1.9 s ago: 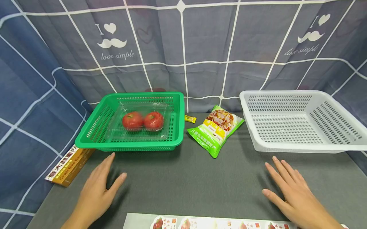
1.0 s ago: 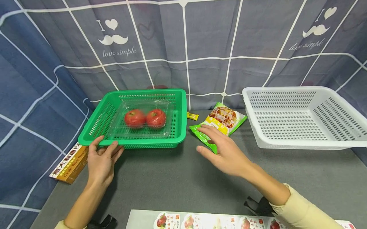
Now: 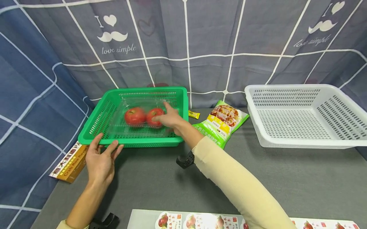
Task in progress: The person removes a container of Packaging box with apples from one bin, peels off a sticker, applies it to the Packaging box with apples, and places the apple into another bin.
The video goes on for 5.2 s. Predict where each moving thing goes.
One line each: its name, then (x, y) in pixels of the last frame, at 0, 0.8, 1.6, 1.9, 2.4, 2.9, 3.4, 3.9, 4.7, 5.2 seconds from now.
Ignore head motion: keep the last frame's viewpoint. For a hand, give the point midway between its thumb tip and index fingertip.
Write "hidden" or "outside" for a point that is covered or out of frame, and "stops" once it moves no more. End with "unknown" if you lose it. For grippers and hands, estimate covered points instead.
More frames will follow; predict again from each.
clear plastic box with two red apples: (144, 116) (140, 118) (134, 109) (135, 109) (152, 114) (177, 126) (197, 150) (216, 169) (226, 177) (224, 168)
right hand: (156, 109) (154, 113) (153, 101) (157, 98) (181, 103) (209, 117) (238, 141) (258, 162) (262, 169) (259, 160)

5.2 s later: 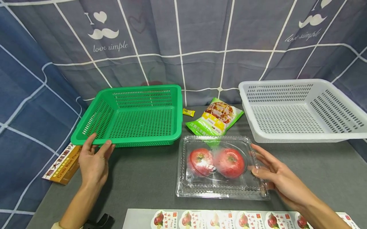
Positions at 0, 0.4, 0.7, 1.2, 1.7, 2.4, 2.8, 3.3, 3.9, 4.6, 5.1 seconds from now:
left hand: (100, 138) (100, 138) (99, 138) (143, 195) (146, 218) (149, 221) (147, 224) (147, 223) (149, 216) stops
right hand: (254, 157) (252, 156) (252, 155) (264, 156) (238, 193) (165, 222) (158, 221) (157, 222) (157, 220) stops

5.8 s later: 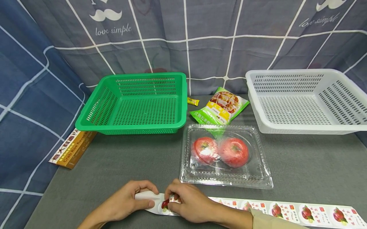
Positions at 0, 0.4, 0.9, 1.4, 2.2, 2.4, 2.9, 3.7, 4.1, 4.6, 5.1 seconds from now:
long white strip of fruit stickers: (236, 204) (237, 205) (237, 205) (238, 205) (230, 216) (224, 226) (227, 228) (229, 226) (231, 228) (233, 228) (233, 226)
right hand: (163, 208) (166, 207) (164, 207) (162, 205) (163, 208) (161, 209) (163, 210) (164, 200) (163, 200) (163, 202) (166, 203)

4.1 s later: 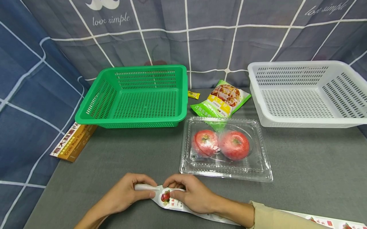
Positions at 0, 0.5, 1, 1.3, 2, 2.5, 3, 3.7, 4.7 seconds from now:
long white strip of fruit stickers: (231, 221) (232, 222) (232, 219) (235, 209) (230, 218) (238, 202) (238, 222) (239, 214) (239, 215)
white sticker with fruit picture: (170, 199) (171, 200) (171, 199) (171, 197) (172, 200) (170, 201) (188, 202) (224, 143) (225, 142)
right hand: (163, 194) (163, 195) (166, 197) (165, 197) (165, 198) (171, 204) (185, 195) (231, 140) (231, 138)

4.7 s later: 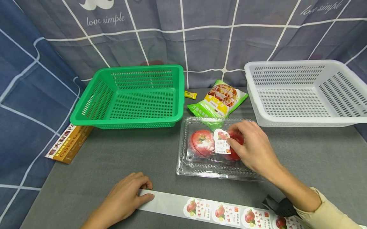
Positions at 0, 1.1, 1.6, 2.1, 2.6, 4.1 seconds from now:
left hand: (151, 197) (181, 157) (220, 146) (216, 144) stops

